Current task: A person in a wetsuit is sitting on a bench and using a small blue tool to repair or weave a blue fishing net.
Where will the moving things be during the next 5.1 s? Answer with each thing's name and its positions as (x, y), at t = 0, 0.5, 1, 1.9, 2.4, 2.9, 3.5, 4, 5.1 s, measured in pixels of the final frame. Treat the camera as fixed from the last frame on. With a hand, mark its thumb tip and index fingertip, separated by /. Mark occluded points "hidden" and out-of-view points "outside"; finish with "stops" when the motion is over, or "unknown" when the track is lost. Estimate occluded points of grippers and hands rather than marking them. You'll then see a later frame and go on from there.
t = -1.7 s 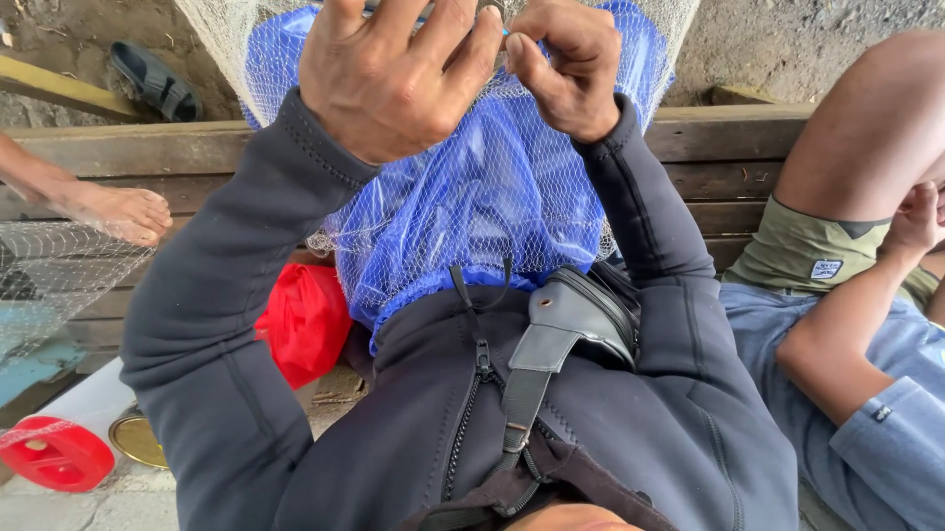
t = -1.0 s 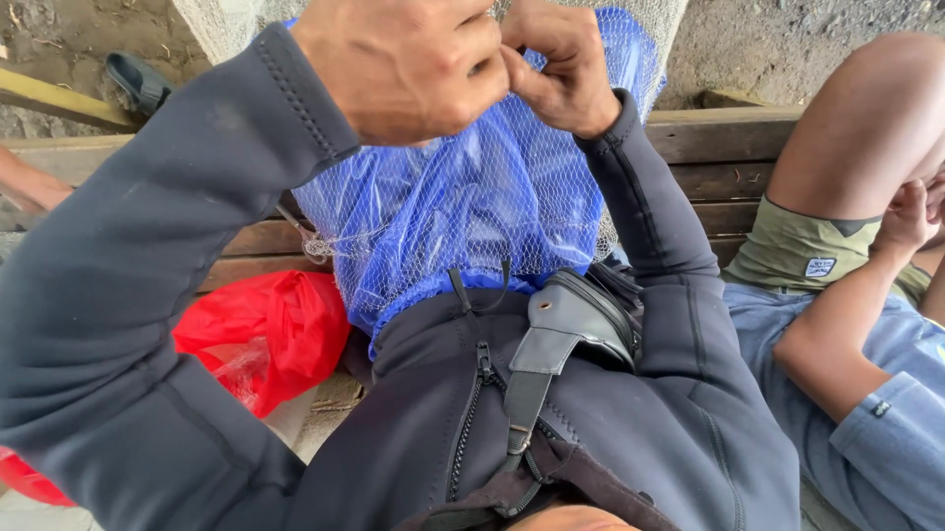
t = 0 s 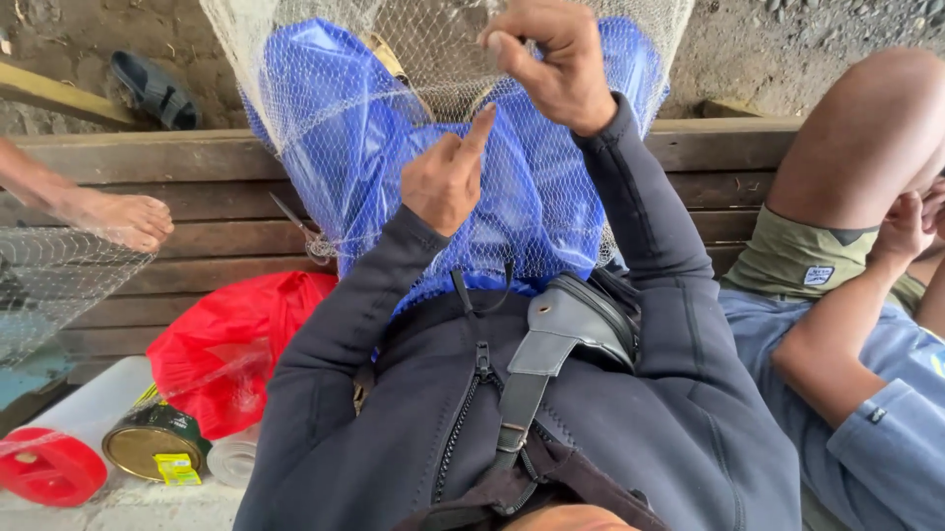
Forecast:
blue netting needle: hidden hidden hidden (417, 227) (410, 189) (394, 127) (409, 123) (308, 208) (507, 73)
white mesh fishing net: (458, 111) (461, 109) (460, 111) (462, 111) (464, 114) (463, 117) (469, 107) (469, 109) (472, 188)
left hand: (471, 145)/(486, 117) (485, 170)/(515, 154) (525, 209)/(543, 174) (413, 229)/(426, 241) (408, 186)/(418, 198) (379, 132)/(388, 115) (411, 148)/(407, 90) (304, 219)/(342, 218) (520, 96)/(526, 62)
right hand: (489, 32)/(484, 52) (510, 40)/(501, 58) (544, 60)/(514, 58) (521, 40)/(509, 38) (507, 44)/(514, 33) (507, 73)/(497, 56) (529, 56)/(520, 43) (547, 36)/(535, 22) (521, 91)/(505, 84)

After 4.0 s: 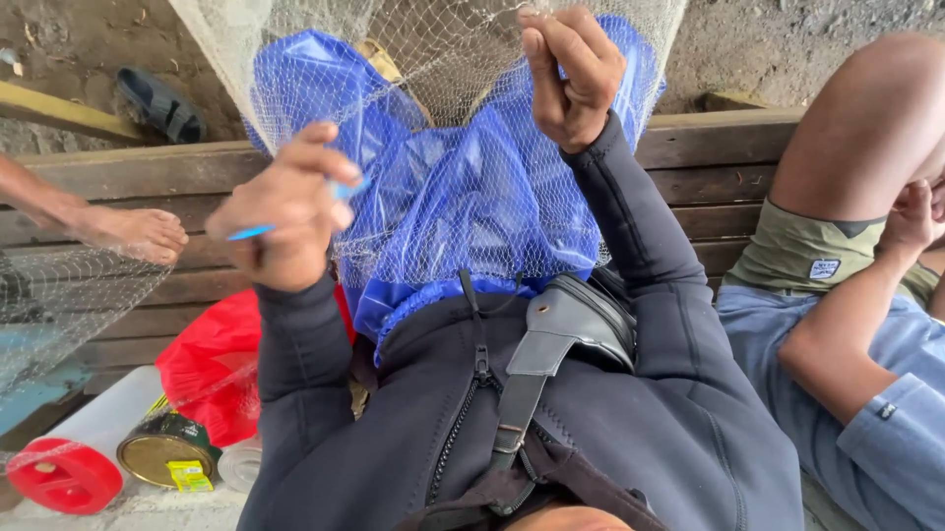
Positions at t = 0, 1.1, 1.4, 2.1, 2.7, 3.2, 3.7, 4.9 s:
blue netting needle: (295, 215) (492, 74) (499, 58) (447, 40) (315, 100) (410, 72) (493, 48) (355, 186)
white mesh fishing net: (458, 111) (464, 190) (413, 134) (469, 146) (462, 119) (477, 145) (476, 143) (455, 107)
left hand: (290, 227)/(331, 225) (507, 95)/(511, 61) (535, 110)/(498, 126) (471, 20)/(471, 24) (303, 97)/(320, 95) unknown
right hand: (532, 34)/(521, 21) (508, 91)/(493, 84) (496, 44)/(510, 61) (501, 59)/(512, 64) (522, 35)/(511, 26) (511, 48)/(507, 36) (503, 49)/(499, 39) (496, 23)/(491, 24)

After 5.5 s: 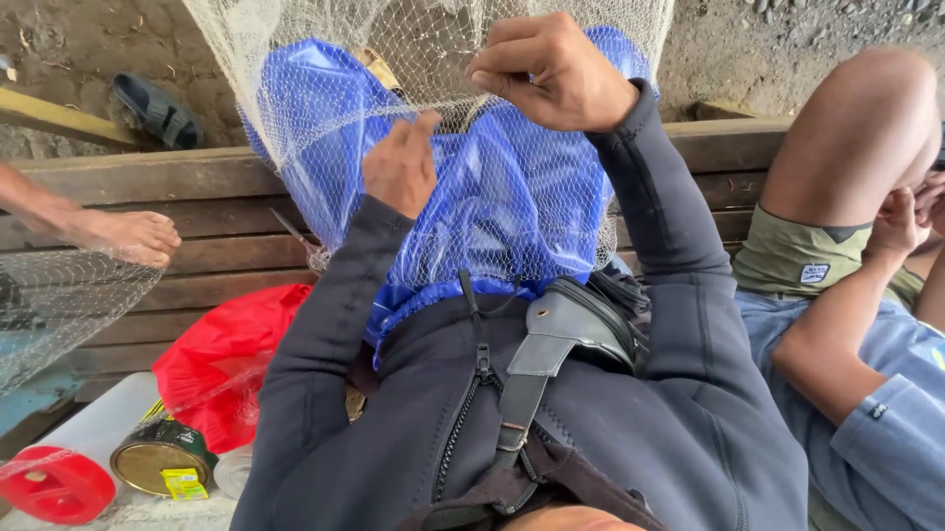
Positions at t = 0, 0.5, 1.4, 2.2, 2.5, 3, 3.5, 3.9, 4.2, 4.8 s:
blue netting needle: (433, 180) (470, 172) (429, 116) (510, 115) (522, 103) (515, 98) (537, 102) (503, 88) (550, 264) (446, 181)
white mesh fishing net: (455, 111) (456, 115) (477, 151) (483, 182) (489, 176) (488, 175) (510, 172) (519, 171) (457, 118) (446, 112)
left hand: (425, 138)/(437, 122) (455, 170)/(476, 163) (445, 102)/(456, 105) (499, 107)/(486, 100) (498, 99)/(496, 99) (488, 99)/(488, 100) (520, 111)/(524, 104) (533, 77)/(527, 70) (538, 242)/(555, 234) (461, 152)/(464, 121)
right hand: (474, 79)/(473, 82) (493, 46)/(488, 51) (526, 116)/(514, 90) (521, 136)/(495, 121) (530, 119)/(507, 127) (531, 113)/(505, 121) (528, 114)/(522, 128) (516, 98)/(504, 107) (506, 72)/(483, 67) (472, 74)/(467, 81)

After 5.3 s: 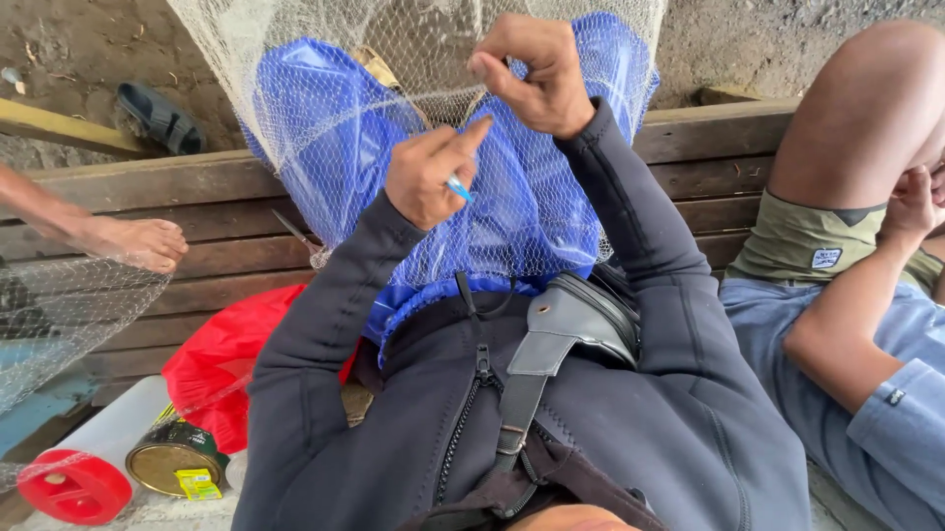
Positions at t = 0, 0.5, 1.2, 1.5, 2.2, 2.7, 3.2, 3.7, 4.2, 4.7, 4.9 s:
blue netting needle: (458, 187) (442, 196) (284, 192) (353, 158) (487, 92) (489, 94) (423, 93) (419, 109) (405, 97) (379, 88) (383, 86)
white mesh fishing net: (443, 106) (439, 109) (441, 122) (443, 117) (487, 151) (492, 148) (490, 150) (484, 136) (475, 131) (464, 136) (463, 137)
left hand: (474, 165)/(491, 123) (476, 160)/(489, 125) (231, 166)/(270, 147) (368, 167)/(368, 160) (476, 122)/(481, 80) (477, 114)/(488, 82) (486, 74)/(500, 57) (479, 89)/(479, 89) (460, 89)/(453, 92) (446, 68)/(426, 78) (456, 67)/(427, 77)
right hand: (472, 62)/(475, 83) (477, 85)/(473, 41) (535, 51)/(498, 47) (589, 31)/(543, 18) (524, 124)/(499, 89) (531, 119)/(500, 84) (529, 122)/(501, 94) (531, 96)/(503, 67) (522, 98)/(492, 72) (496, 109)/(473, 74) (493, 108)/(471, 76)

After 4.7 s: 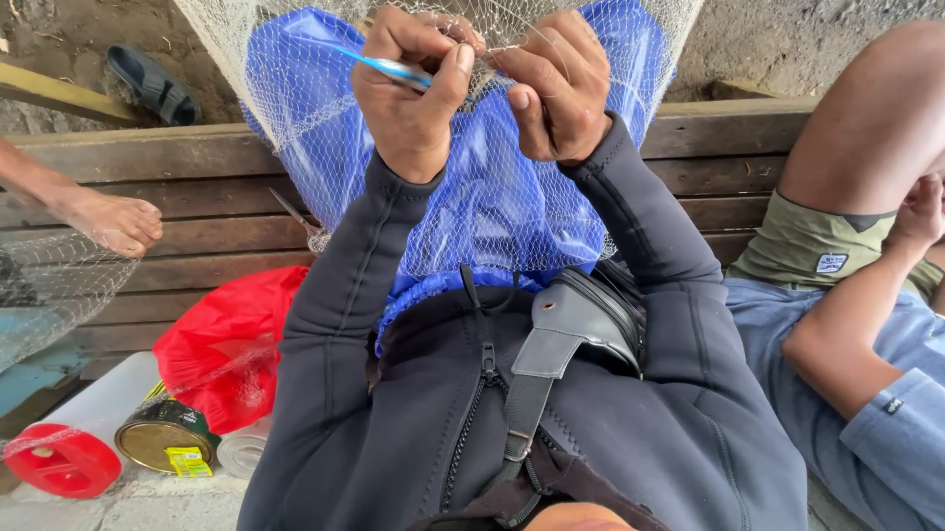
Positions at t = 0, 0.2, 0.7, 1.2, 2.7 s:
white mesh fishing net: (480, 125) (479, 126) (477, 130) (469, 130) (472, 182)
left hand: (465, 52)/(443, 61) (476, 51)/(445, 61) (470, 52)/(431, 64) (464, 53)/(428, 71) (471, 35)/(459, 48)
right hand: (516, 98)/(492, 59) (513, 98)/(489, 61) (485, 50)/(485, 39) (481, 43)/(482, 46) (495, 76)/(494, 75)

